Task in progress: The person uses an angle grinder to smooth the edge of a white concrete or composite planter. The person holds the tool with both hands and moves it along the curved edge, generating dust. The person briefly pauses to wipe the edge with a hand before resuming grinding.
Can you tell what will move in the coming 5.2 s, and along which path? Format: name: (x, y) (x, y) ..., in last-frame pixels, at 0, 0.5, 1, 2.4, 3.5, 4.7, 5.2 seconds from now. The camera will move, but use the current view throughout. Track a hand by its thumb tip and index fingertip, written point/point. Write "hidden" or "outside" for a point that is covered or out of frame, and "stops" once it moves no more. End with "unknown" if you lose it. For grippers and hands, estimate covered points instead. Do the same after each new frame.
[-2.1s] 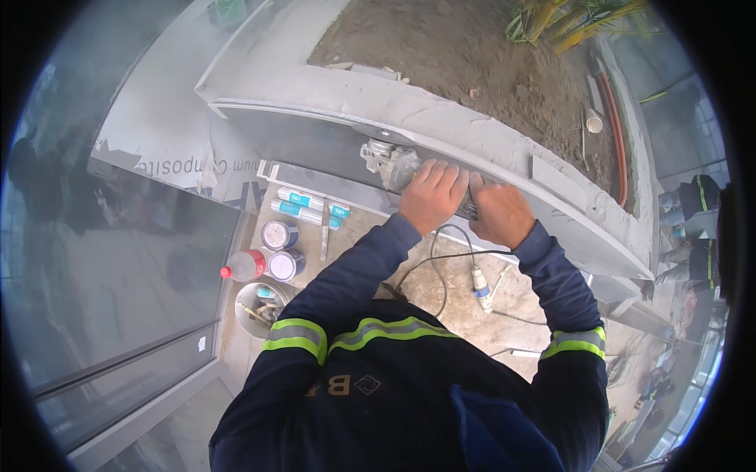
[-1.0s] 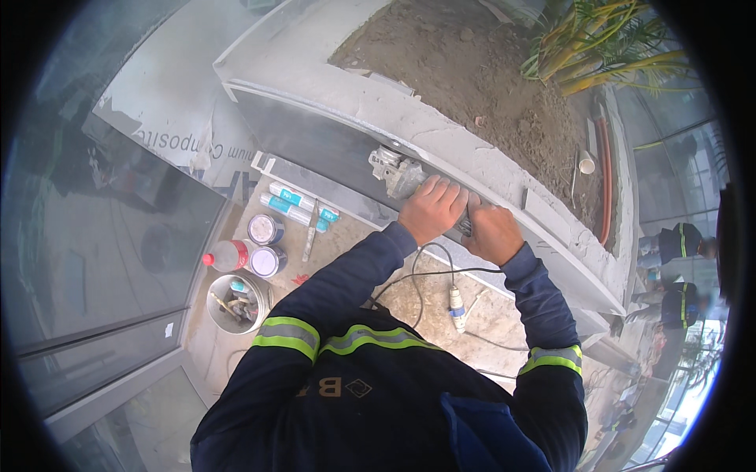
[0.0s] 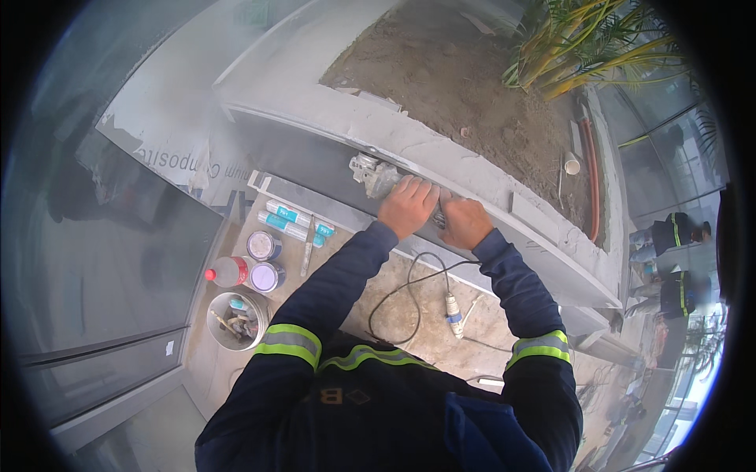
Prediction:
dusty grey angle grinder: (390, 185) (415, 201) (386, 185) (414, 199) (402, 194) (415, 201) (402, 195)
left hand: (430, 201)/(433, 189) (455, 221)/(459, 208) (419, 201)/(430, 188) (448, 217)/(457, 204) (439, 210)/(445, 197) (449, 220)/(460, 206) (427, 206)/(436, 192)
right hand: (446, 231)/(448, 202) (470, 250)/(473, 218) (442, 224)/(442, 211) (468, 239)/(469, 220) (455, 235)/(457, 214) (465, 245)/(470, 220) (441, 231)/(440, 216)

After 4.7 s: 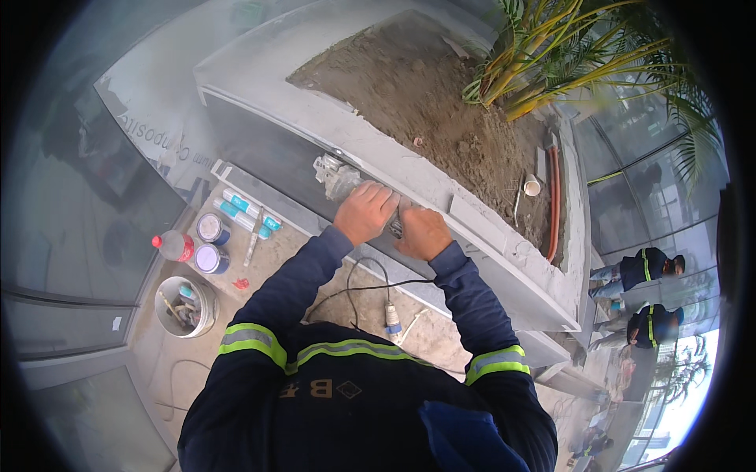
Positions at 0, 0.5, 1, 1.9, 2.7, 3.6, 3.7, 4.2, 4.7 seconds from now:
dusty grey angle grinder: (351, 189) (339, 181) (353, 193) (353, 194) (352, 191) (345, 182) (341, 176) (361, 195) (345, 183)
left hand: (384, 211)/(394, 196) (365, 197)/(373, 182) (385, 211)/(389, 196) (390, 212)/(398, 201) (381, 212)/(394, 198) (370, 202)/(379, 183) (364, 196)/(377, 181) (394, 217)/(405, 204) (377, 201)/(384, 189)
right hand: (399, 239)/(407, 214) (377, 223)/(377, 208) (393, 240)/(393, 221) (408, 241)/(411, 219) (400, 239)/(402, 225) (377, 223)/(375, 209) (381, 219)/(379, 202) (414, 245)/(417, 224) (396, 228)/(399, 214)

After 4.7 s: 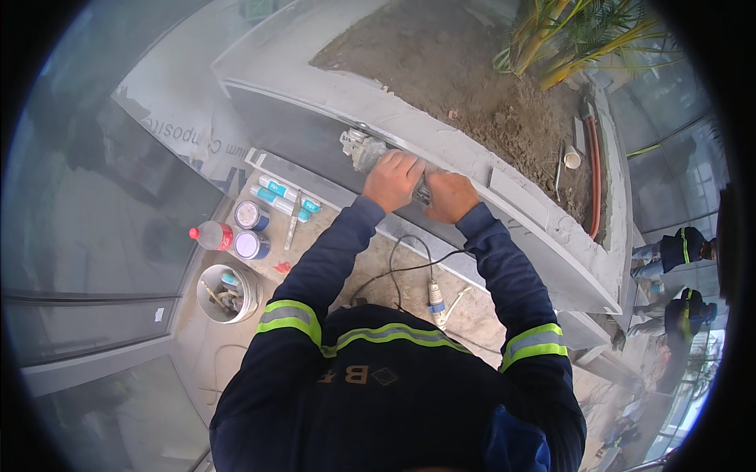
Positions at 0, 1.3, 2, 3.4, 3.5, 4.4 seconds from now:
dusty grey angle grinder: (379, 160) (395, 170) (406, 176) (388, 164) (398, 170) (404, 177)
left hand: (413, 177)/(420, 164) (433, 190)/(439, 177) (444, 198)/(449, 184) (420, 180)/(429, 168) (433, 190)/(440, 178) (440, 198)/(449, 185)
right hand: (434, 204)/(437, 190) (452, 220)/(456, 197) (463, 228)/(466, 204) (439, 211)/(445, 192) (450, 222)/(457, 199) (459, 225)/(460, 198)

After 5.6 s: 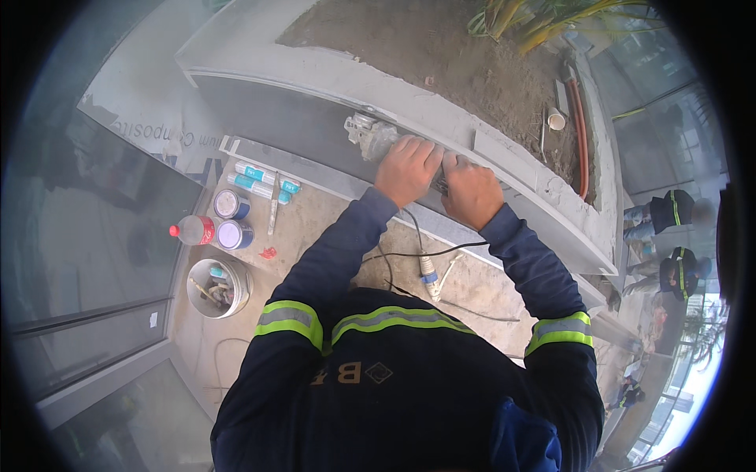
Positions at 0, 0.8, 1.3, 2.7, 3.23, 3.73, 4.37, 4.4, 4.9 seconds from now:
dusty grey angle grinder: (389, 145) (394, 147) (373, 137) (381, 142) (400, 154) (376, 141) (382, 146) (380, 143) (405, 157)
left hand: (428, 165)/(438, 149) (439, 167)/(443, 154) (415, 156)/(421, 142) (421, 159)/(429, 147) (439, 172)/(448, 159) (417, 155)/(424, 142) (424, 163)/(431, 150) (420, 159)/(427, 146) (448, 176)/(454, 162)
right hand: (450, 193)/(452, 169) (456, 197)/(459, 170) (436, 177)/(437, 159) (444, 179)/(443, 161) (462, 194)/(463, 176) (436, 176)/(436, 156) (443, 186)/(444, 165) (439, 182)/(439, 160) (468, 197)/(468, 179)

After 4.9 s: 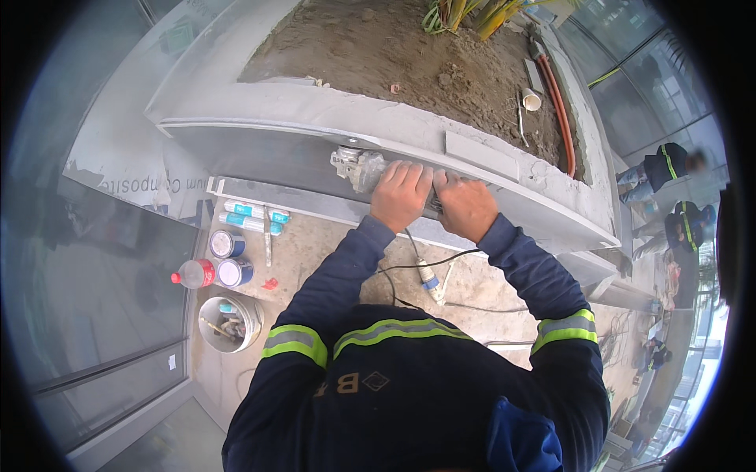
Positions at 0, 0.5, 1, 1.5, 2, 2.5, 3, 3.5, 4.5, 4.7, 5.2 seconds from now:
dusty grey angle grinder: (378, 175) (366, 170) (369, 168) (389, 172) (364, 158) (396, 163) (368, 166) (378, 165) (389, 155) (405, 165) (369, 166)
left hand: (424, 185)/(427, 170) (408, 181)/(415, 166) (410, 179)/(414, 164) (433, 186)/(434, 171) (407, 170)/(404, 157) (440, 180)/(432, 175) (411, 178)/(415, 163) (420, 176)/(418, 164) (435, 169)/(427, 166) (455, 180)/(446, 177) (411, 177)/(415, 164)
right hand: (448, 203)/(445, 184) (435, 199)/(432, 179) (435, 197)/(432, 177) (454, 205)/(450, 182) (429, 186)/(420, 159) (462, 193)/(453, 168) (436, 197)/(433, 175) (441, 195)/(435, 169) (451, 184)/(443, 155) (461, 201)/(460, 177) (434, 198)/(431, 173)

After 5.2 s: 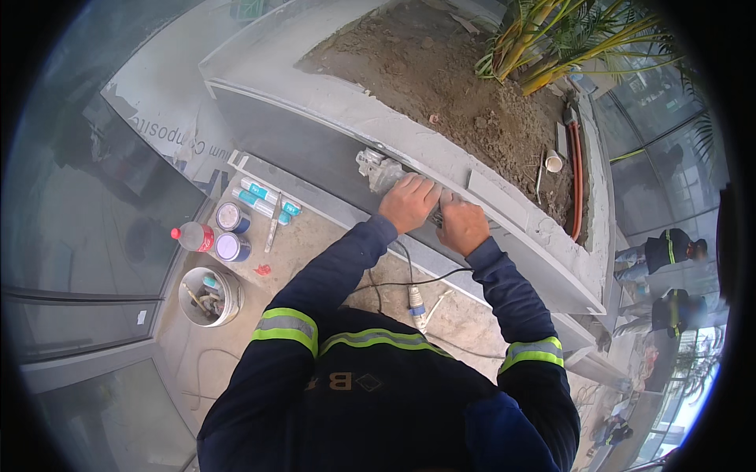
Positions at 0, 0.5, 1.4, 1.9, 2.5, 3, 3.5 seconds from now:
dusty grey angle grinder: (395, 182) (405, 190) (397, 182) (417, 199) (426, 202) (404, 186) (426, 202)
left hand: (430, 202)/(437, 191) (442, 211)/(447, 198) (435, 204)/(441, 190) (453, 219)/(460, 207) (462, 225)/(469, 213) (440, 204)/(445, 193) (463, 224)/(467, 211)
right hand: (445, 228)/(449, 204) (455, 237)/(459, 214) (448, 230)/(452, 203) (467, 248)/(472, 223) (474, 251)/(480, 228) (453, 232)/(458, 206) (476, 252)/(481, 225)

